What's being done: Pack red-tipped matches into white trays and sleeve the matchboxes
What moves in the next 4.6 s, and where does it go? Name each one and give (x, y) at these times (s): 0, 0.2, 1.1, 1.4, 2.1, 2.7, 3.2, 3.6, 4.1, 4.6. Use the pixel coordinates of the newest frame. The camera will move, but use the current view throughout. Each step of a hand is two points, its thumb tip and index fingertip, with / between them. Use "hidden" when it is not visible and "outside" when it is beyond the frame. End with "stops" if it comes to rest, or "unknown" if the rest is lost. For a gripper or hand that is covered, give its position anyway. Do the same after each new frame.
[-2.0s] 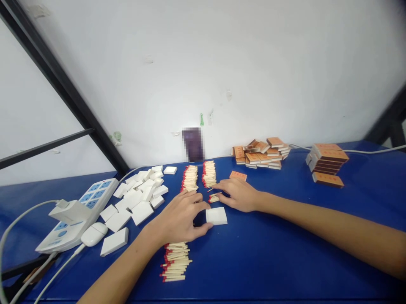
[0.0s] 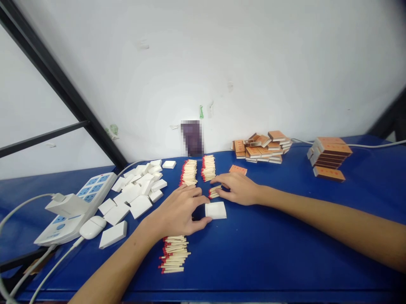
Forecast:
small bunch of red-tipped matches: (214, 193) (214, 193) (215, 192) (215, 193) (215, 193) (213, 193) (212, 194) (215, 191) (221, 189) (222, 188)
right hand: (217, 190)/(210, 185) (218, 189)/(211, 186) (217, 186)/(212, 186) (217, 186)/(212, 187) (216, 190)/(209, 186) (216, 194)/(219, 196) (221, 191)/(217, 191) (221, 190)/(220, 190) (229, 189)/(229, 190) (234, 188)/(230, 189)

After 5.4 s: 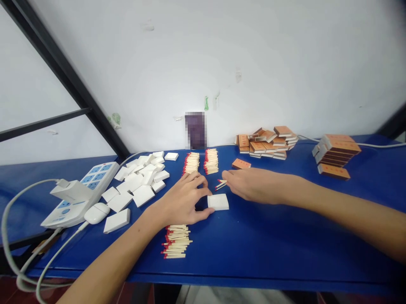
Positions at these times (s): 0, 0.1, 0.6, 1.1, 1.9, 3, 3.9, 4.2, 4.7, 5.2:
small bunch of red-tipped matches: (222, 182) (221, 188) (214, 205) (215, 204) (215, 204) (215, 204) (220, 206) (222, 206) (224, 205) (225, 204)
single red-tipped match: (221, 187) (221, 187) (221, 187) (221, 187) (221, 187) (219, 196) hidden hidden hidden hidden
left hand: (213, 211)/(212, 201) (213, 212)/(212, 200) (214, 210)/(207, 204) (214, 210)/(209, 202) (214, 210)/(212, 198) (214, 204)/(211, 192) (217, 211)/(214, 200) stops
right hand: (237, 185)/(238, 191) (236, 191)/(239, 199) (226, 202)/(221, 206) (220, 206)/(223, 211) (224, 179)/(225, 180) (221, 197)/(234, 204) (219, 174)/(211, 162) (219, 176)/(210, 166) (221, 176)/(213, 170) (221, 176)/(213, 173)

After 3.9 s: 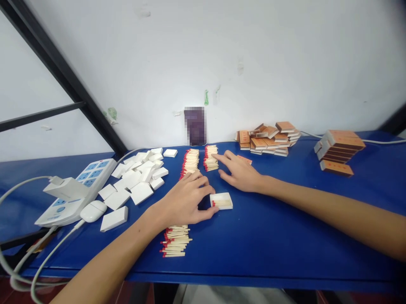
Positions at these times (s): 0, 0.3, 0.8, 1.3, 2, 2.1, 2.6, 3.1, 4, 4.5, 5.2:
right hand: (220, 170)/(212, 158) (220, 172)/(211, 162) (221, 172)/(214, 167) (222, 173)/(213, 169) (219, 178)/(216, 180) (219, 178)/(216, 180) (218, 180)/(208, 178) (221, 181)/(213, 183) (218, 178)/(219, 180) (218, 183)/(220, 185) (217, 183)/(221, 183)

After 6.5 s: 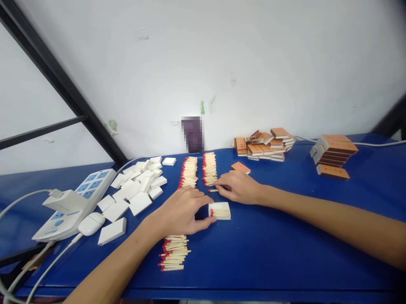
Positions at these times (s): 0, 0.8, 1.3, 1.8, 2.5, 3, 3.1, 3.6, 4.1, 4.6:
right hand: (219, 188)/(219, 193) (218, 189)/(217, 193) (219, 188)/(217, 192) (219, 188)/(217, 191) (219, 187)/(210, 185) (218, 188)/(210, 186) (218, 189)/(210, 188) (217, 190)/(212, 189) (218, 189)/(214, 191) (216, 188)/(210, 186)

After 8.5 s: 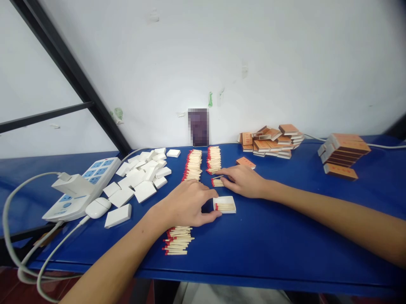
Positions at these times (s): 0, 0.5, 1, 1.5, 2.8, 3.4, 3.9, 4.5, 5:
right hand: (223, 179)/(213, 174) (223, 179)/(215, 176) (222, 179)/(214, 175) (221, 179)/(216, 181) (221, 185)/(219, 187) (221, 184)/(219, 183) (221, 185)/(223, 186) (222, 186)/(220, 181) (225, 183)/(224, 186)

